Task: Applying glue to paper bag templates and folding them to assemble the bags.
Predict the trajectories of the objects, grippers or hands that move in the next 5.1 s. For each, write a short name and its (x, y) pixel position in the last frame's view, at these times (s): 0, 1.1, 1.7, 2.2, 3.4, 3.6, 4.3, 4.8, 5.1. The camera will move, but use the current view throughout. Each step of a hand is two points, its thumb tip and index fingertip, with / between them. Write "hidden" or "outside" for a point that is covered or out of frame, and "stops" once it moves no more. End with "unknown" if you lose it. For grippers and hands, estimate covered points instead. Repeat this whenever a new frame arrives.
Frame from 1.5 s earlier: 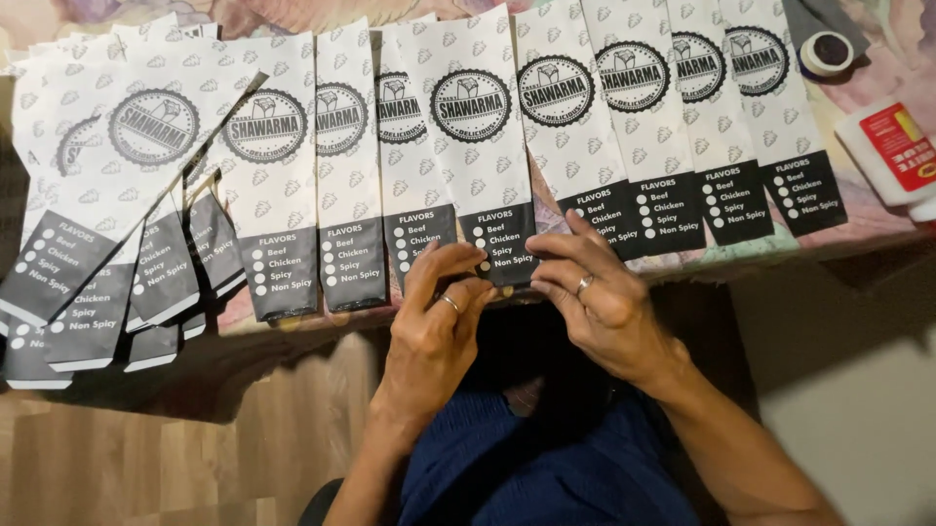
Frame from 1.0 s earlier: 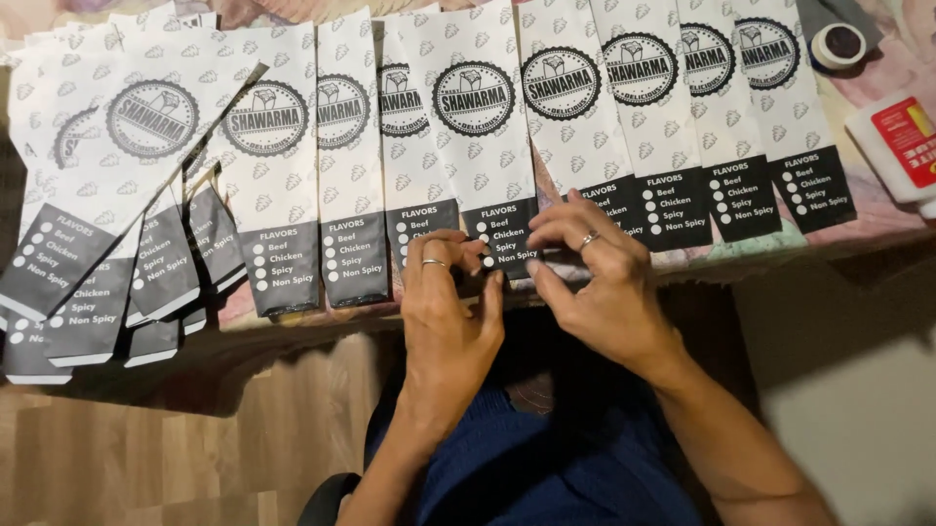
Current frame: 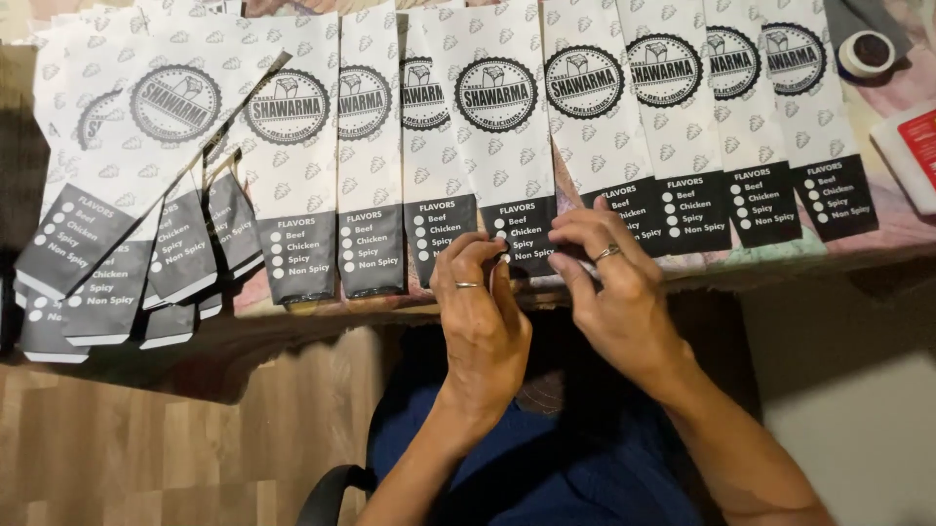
shawarma paper bag: (502, 134) (516, 139) (552, 135) (432, 163) stops
shawarma paper bag: (430, 146) (436, 142) (449, 139) (450, 142) stops
left hand: (498, 258)/(501, 252) (486, 267)/(462, 236) (537, 289)/(492, 239) (469, 286)/(465, 270) (454, 278)/(441, 267) (470, 268)/(450, 254) (447, 265)/(447, 253) (427, 273)/(424, 249) (463, 262)/(427, 230)
right hand: (548, 250)/(551, 238) (528, 252)/(521, 235) (569, 251)/(548, 231) (492, 284)/(491, 268) (499, 265)/(499, 255) (500, 267)/(497, 251) (493, 260)/(492, 246) (491, 267)/(475, 256) (506, 270)/(471, 247)

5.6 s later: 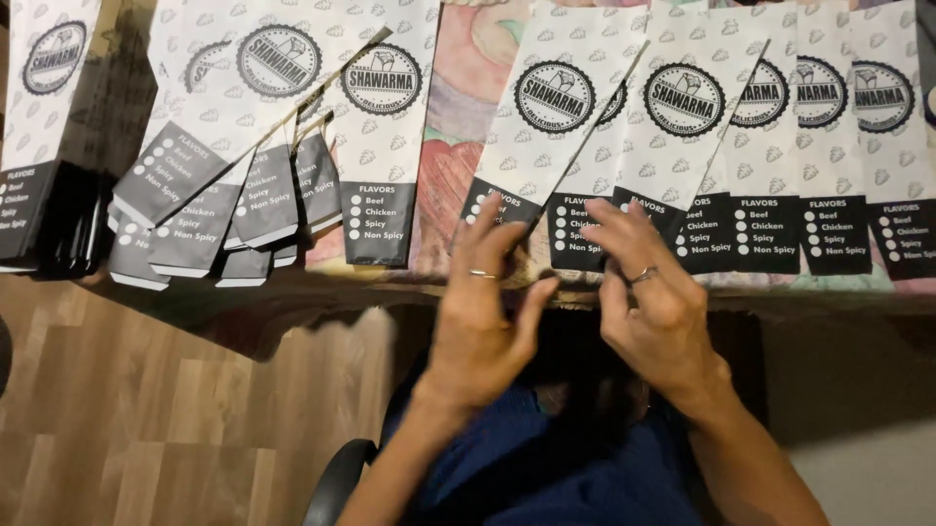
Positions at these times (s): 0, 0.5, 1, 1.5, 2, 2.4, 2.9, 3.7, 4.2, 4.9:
shawarma paper bag: (538, 139) (536, 133) (512, 129) (510, 132) (509, 131) (508, 131) (507, 130) (507, 131) (527, 131) (552, 130)
shawarma paper bag: (382, 129) (382, 129) (382, 129) (382, 129) (382, 129) (382, 129) (382, 129) (382, 129) (379, 129) (467, 131)
left hand: (554, 278)/(523, 225) (482, 288)/(480, 231) (493, 272)/(495, 239) (491, 271)/(486, 263) (488, 256)/(479, 262) (487, 255)/(475, 241) (507, 247)/(468, 227) (510, 249)/(469, 233) (462, 242)/(421, 203) (514, 264)/(478, 208)
right hand: (607, 254)/(580, 229) (492, 292)/(498, 245) (517, 274)/(521, 247) (521, 271)/(524, 265) (523, 252)/(535, 263) (506, 254)/(525, 242) (528, 256)/(528, 245) (523, 261)/(516, 232) (522, 265)/(489, 235) (580, 254)/(531, 227)

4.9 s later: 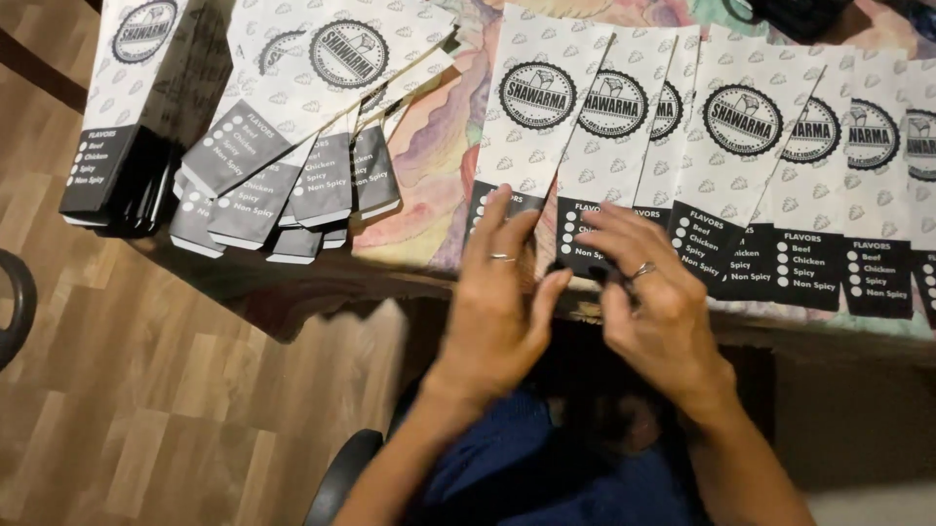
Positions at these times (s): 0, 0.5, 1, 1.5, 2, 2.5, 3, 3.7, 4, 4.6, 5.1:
shawarma paper bag: (526, 139) (521, 138) (508, 135) (507, 136) (508, 138) (508, 138) (504, 141) (513, 143) (512, 140) (505, 144) (504, 139)
left hand: (560, 271)/(532, 213) (468, 272)/(481, 232) (467, 266)/(473, 257) (471, 253)/(469, 251) (462, 261)/(472, 223) (465, 244)/(431, 210) (451, 242)/(444, 210) (467, 246)/(449, 208) (449, 273)/(473, 235) (518, 199)/(483, 133) (623, 360)/(624, 311)
right hand: (626, 268)/(581, 236) (508, 279)/(512, 257) (512, 277)/(517, 264) (515, 258)/(519, 263) (496, 256)/(506, 239) (512, 263)/(513, 241) (514, 262)/(512, 238) (509, 258)/(517, 236) (530, 265)/(521, 239) (932, 236)/outside (793, 383)/(801, 343)

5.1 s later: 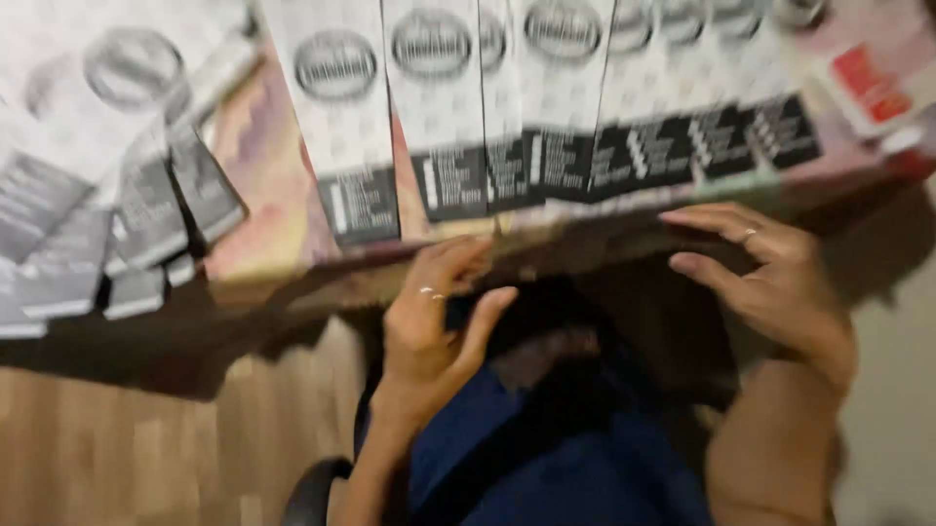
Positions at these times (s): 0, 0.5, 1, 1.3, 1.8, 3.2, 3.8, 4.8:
shawarma paper bag: (345, 114) (345, 114) (345, 114) (345, 114) (345, 114) (345, 114) (345, 114) (407, 85)
left hand: (505, 290)/(486, 242) (543, 369)/(531, 333) (544, 351)/(542, 358) (541, 346)/(535, 347) (551, 364)/(548, 320) (542, 354)/(529, 349) (514, 323)/(522, 313) (423, 120)/(345, 92)
right hand: (676, 260)/(672, 221) (547, 340)/(555, 324) (554, 344)/(563, 351) (551, 340)/(566, 346) (561, 346)/(559, 320) (583, 342)/(598, 356) (750, 249)/(756, 232) (686, 71)/(728, 60)

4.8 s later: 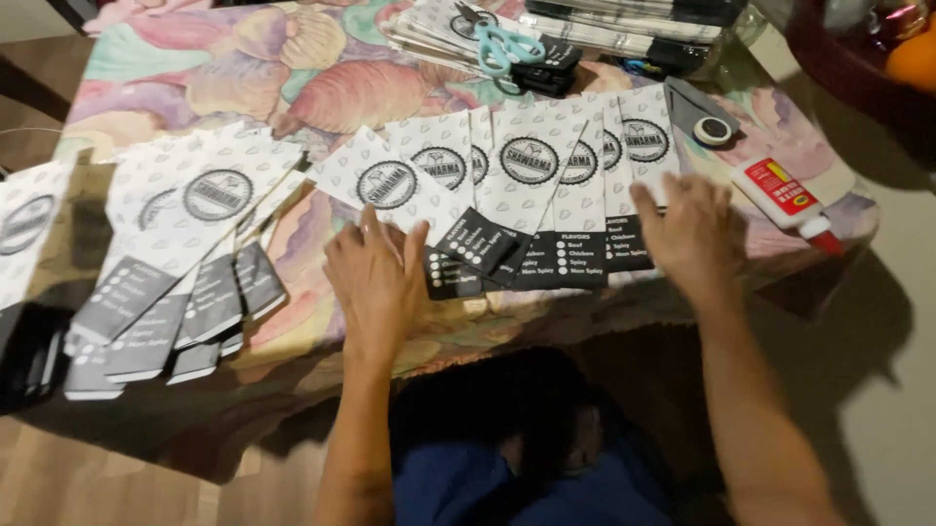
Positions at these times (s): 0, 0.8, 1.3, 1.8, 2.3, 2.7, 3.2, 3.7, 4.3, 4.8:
stack of shawarma paper bags: hidden (520, 201) (497, 201) (496, 208) (452, 183) (432, 179) (435, 182) (445, 181) (489, 213) (491, 231)
left hand: (428, 231)/(370, 212) (513, 227)/(467, 223) (498, 229)/(440, 182) (489, 222)/(454, 191) (444, 176)/(457, 173) (413, 192)/(412, 218) (400, 180)/(404, 207) (420, 188)/(438, 174) (434, 241)/(368, 185) (438, 242)/(385, 195)
right hand: (629, 190)/(664, 180) (541, 184)/(580, 92) (540, 180)/(575, 94) (515, 219)/(536, 150) (496, 205)/(458, 121) (523, 184)/(511, 176) (578, 145)/(579, 140) (522, 265)/(567, 145) (572, 232)/(606, 161) (638, 222)/(635, 201)

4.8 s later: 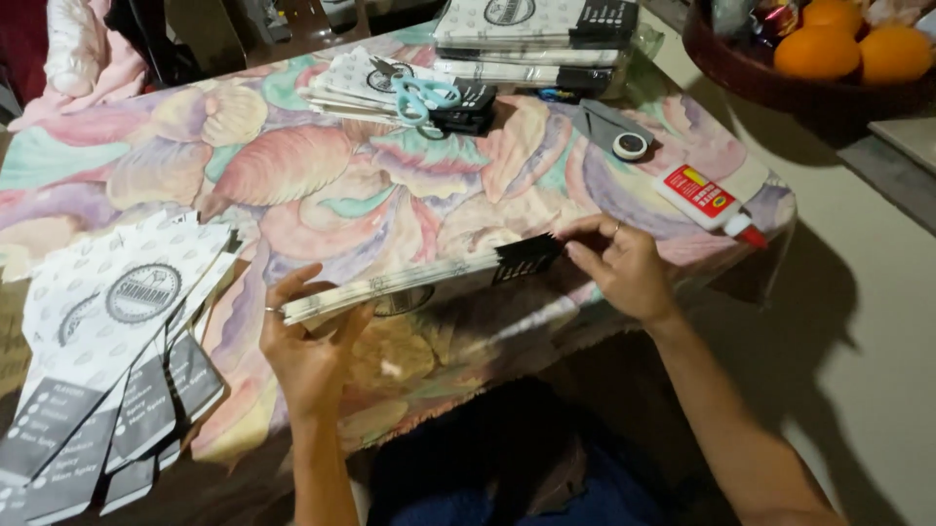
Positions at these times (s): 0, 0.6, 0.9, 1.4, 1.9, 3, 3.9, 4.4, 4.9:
stack of shawarma paper bags: (424, 282) (424, 283) (422, 282) (422, 279) (430, 289) (425, 503) (527, 516) (521, 481) (505, 285)
left hand: (371, 303)/(308, 266) (373, 307)/(319, 269) (373, 306)/(321, 272) (371, 305)/(330, 276) (383, 318)/(344, 294) (607, 446)/(578, 448) (551, 475)/(540, 481) (539, 450)/(504, 421) (341, 359)/(305, 332)
right hand: (569, 247)/(562, 227) (566, 251)/(563, 241) (564, 244)/(563, 233) (559, 248)/(541, 209) (526, 277)/(525, 224) (590, 441)/(595, 380) (541, 501)/(549, 499) (591, 427)/(534, 371) (655, 242)/(637, 215)

